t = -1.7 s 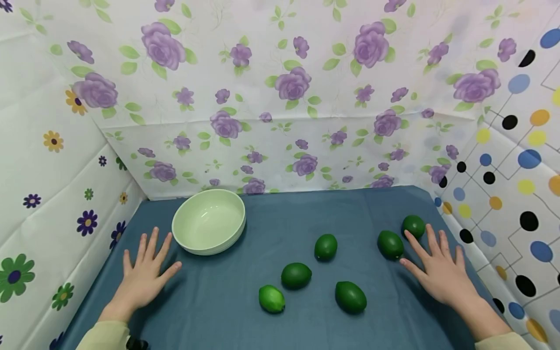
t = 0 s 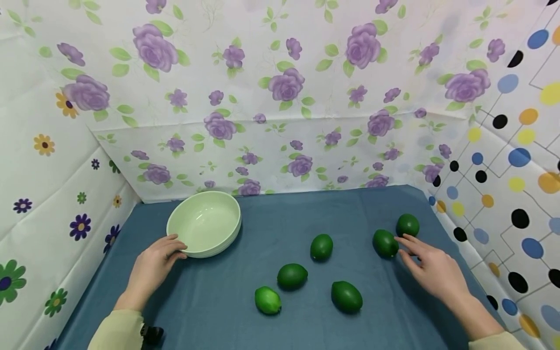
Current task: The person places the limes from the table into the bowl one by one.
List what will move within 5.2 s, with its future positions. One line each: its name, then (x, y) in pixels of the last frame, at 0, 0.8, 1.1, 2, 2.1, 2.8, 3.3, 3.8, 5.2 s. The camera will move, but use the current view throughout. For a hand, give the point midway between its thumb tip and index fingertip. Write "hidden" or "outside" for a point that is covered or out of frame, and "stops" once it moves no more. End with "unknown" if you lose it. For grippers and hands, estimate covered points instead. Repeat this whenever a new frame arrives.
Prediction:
pale green bowl: (204, 224) (206, 225) (213, 225) (269, 224) (273, 224) stops
left hand: (187, 250) (191, 251) (197, 249) (247, 246) (251, 246) stops
right hand: (390, 244) (389, 244) (385, 244) (385, 244) (383, 244) (385, 241) (377, 240) (372, 238) (372, 235)

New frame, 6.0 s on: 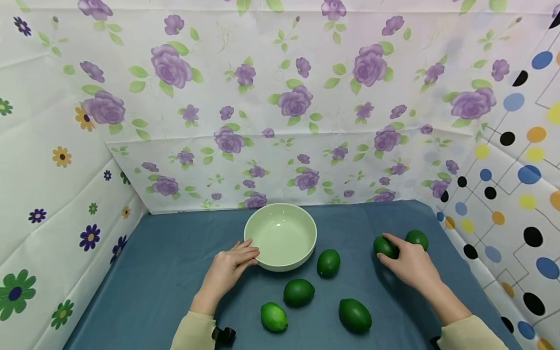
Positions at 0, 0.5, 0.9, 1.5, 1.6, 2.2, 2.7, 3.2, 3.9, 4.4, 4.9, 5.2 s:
dark green lime: (386, 248) (380, 244) (373, 241) (360, 236) (357, 236) (342, 233) (334, 231) (322, 229) (310, 230) (297, 233) (285, 234) (279, 236)
right hand: (373, 242) (368, 239) (361, 235) (348, 231) (345, 229) (331, 227) (321, 226) (311, 224) (300, 226) (286, 229) (275, 231) (268, 232)

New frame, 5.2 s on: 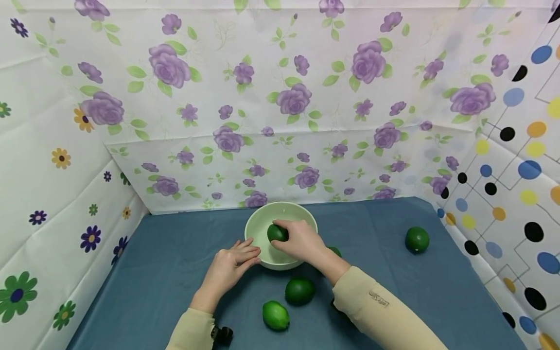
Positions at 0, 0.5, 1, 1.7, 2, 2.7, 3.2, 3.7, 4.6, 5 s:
dark green lime: (279, 234) (272, 233) (269, 232) (266, 234) (266, 235) (263, 236) (262, 236) (261, 237) stops
right hand: (269, 230) (263, 230) (261, 228) (258, 228) (258, 228) (255, 230) (255, 230) (257, 233) (260, 229) (263, 226)

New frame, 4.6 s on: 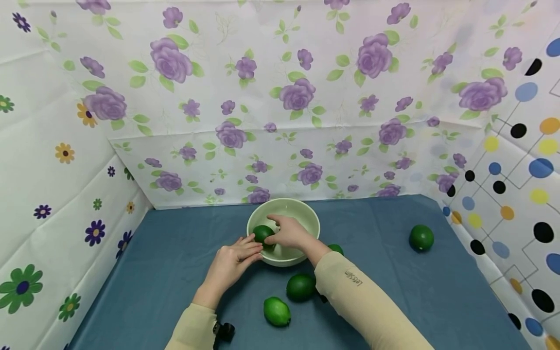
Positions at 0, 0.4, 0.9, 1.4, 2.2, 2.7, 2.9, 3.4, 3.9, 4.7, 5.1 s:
right hand: (263, 226) (266, 223) (275, 221) (290, 220) (320, 220) (341, 222) (348, 222) (372, 218) (390, 222) (407, 229) (413, 225)

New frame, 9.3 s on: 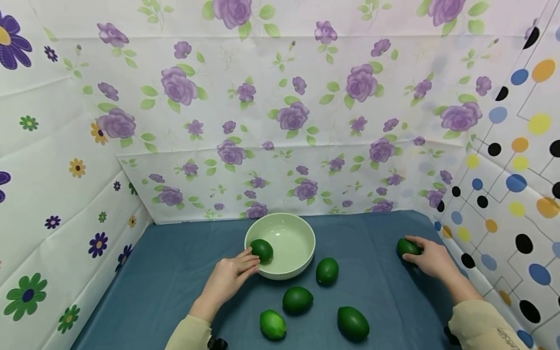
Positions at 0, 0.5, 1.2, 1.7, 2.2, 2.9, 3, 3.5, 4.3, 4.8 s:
dark green lime: (409, 250) (410, 249) (410, 249) (410, 249) (411, 249) (392, 234) (384, 230) (333, 222) (298, 233) (289, 237)
right hand: (398, 243) (399, 242) (400, 242) (400, 242) (401, 242) (381, 228) (373, 223) (327, 217) (292, 228) (281, 233)

